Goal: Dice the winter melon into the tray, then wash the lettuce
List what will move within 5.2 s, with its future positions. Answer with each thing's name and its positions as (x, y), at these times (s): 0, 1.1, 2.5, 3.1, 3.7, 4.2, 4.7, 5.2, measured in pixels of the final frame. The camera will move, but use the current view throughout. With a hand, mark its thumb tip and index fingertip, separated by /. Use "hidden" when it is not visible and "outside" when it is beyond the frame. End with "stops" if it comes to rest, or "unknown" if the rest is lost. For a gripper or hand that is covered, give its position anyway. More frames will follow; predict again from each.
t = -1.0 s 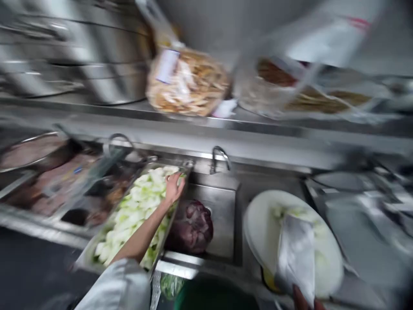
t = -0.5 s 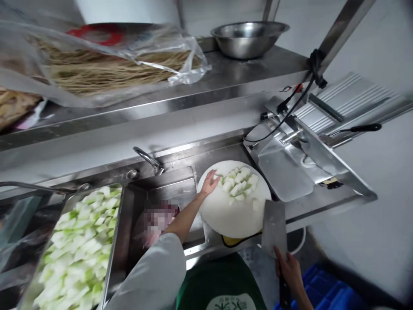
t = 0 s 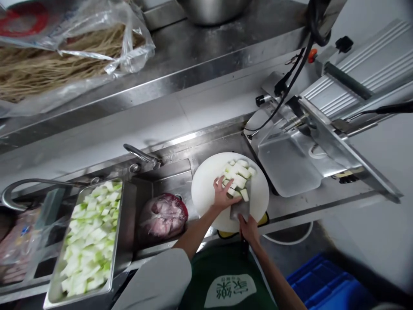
steel cleaver with black handle: (241, 208) (229, 219) (104, 223) (108, 212) (233, 221) (270, 212) (253, 190) (240, 193)
large bunch of diced winter melon: (235, 181) (224, 193) (90, 221) (82, 227) hidden hidden hidden hidden
small bunch of diced winter melon: (243, 167) (243, 167) (243, 167) (243, 167) (243, 167) (240, 170) (243, 172) (238, 177)
left hand: (240, 198)/(232, 180) (235, 208)/(224, 189) (93, 220)/(82, 216) (82, 232)/(75, 228) (142, 204)/(147, 200) (232, 168)/(229, 159) (245, 184)/(245, 167) (243, 186)/(239, 175)
right hand: (239, 213)/(241, 221) (225, 225)/(230, 233) (109, 228)/(109, 230) (116, 217)/(121, 218) (234, 244)/(243, 255) (269, 224)/(272, 237) (253, 200)/(257, 206) (239, 203)/(243, 210)

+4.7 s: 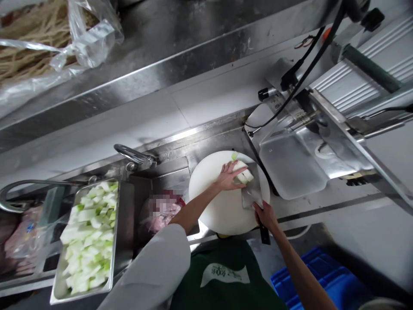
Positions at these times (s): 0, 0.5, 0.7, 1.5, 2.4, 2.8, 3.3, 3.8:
steel cleaver with black handle: (252, 193) (238, 197) (241, 202) hidden (115, 245) (148, 235) (178, 224) (265, 242)
small bunch of diced winter melon: (243, 172) (238, 177) (241, 180) (130, 224) (72, 270) (75, 269) hidden hidden
left hand: (245, 187)/(245, 168) (243, 189)/(239, 176) (246, 193)/(244, 180) (136, 232)/(125, 222) (69, 267)/(63, 268) (64, 269)/(61, 267) (76, 258)/(84, 249) (222, 202)/(220, 178)
right hand: (253, 204)/(257, 210) (237, 207)/(242, 214) (240, 212)/(245, 220) unknown

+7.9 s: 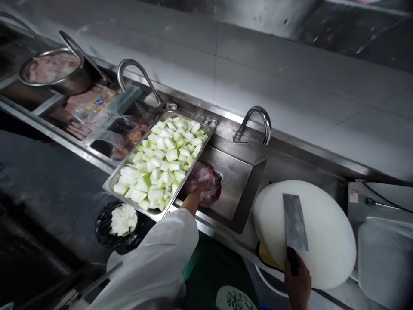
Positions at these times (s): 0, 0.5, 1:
plastic bag of raw meat: hidden (204, 189) (223, 201)

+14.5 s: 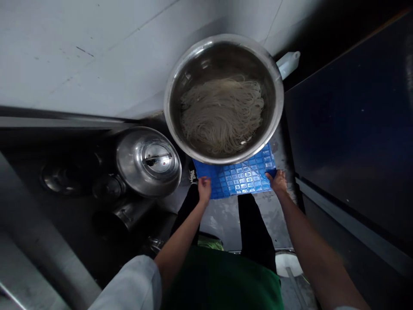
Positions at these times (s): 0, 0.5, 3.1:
right hand: (266, 173)/(275, 172) (267, 173)/(274, 172) outside

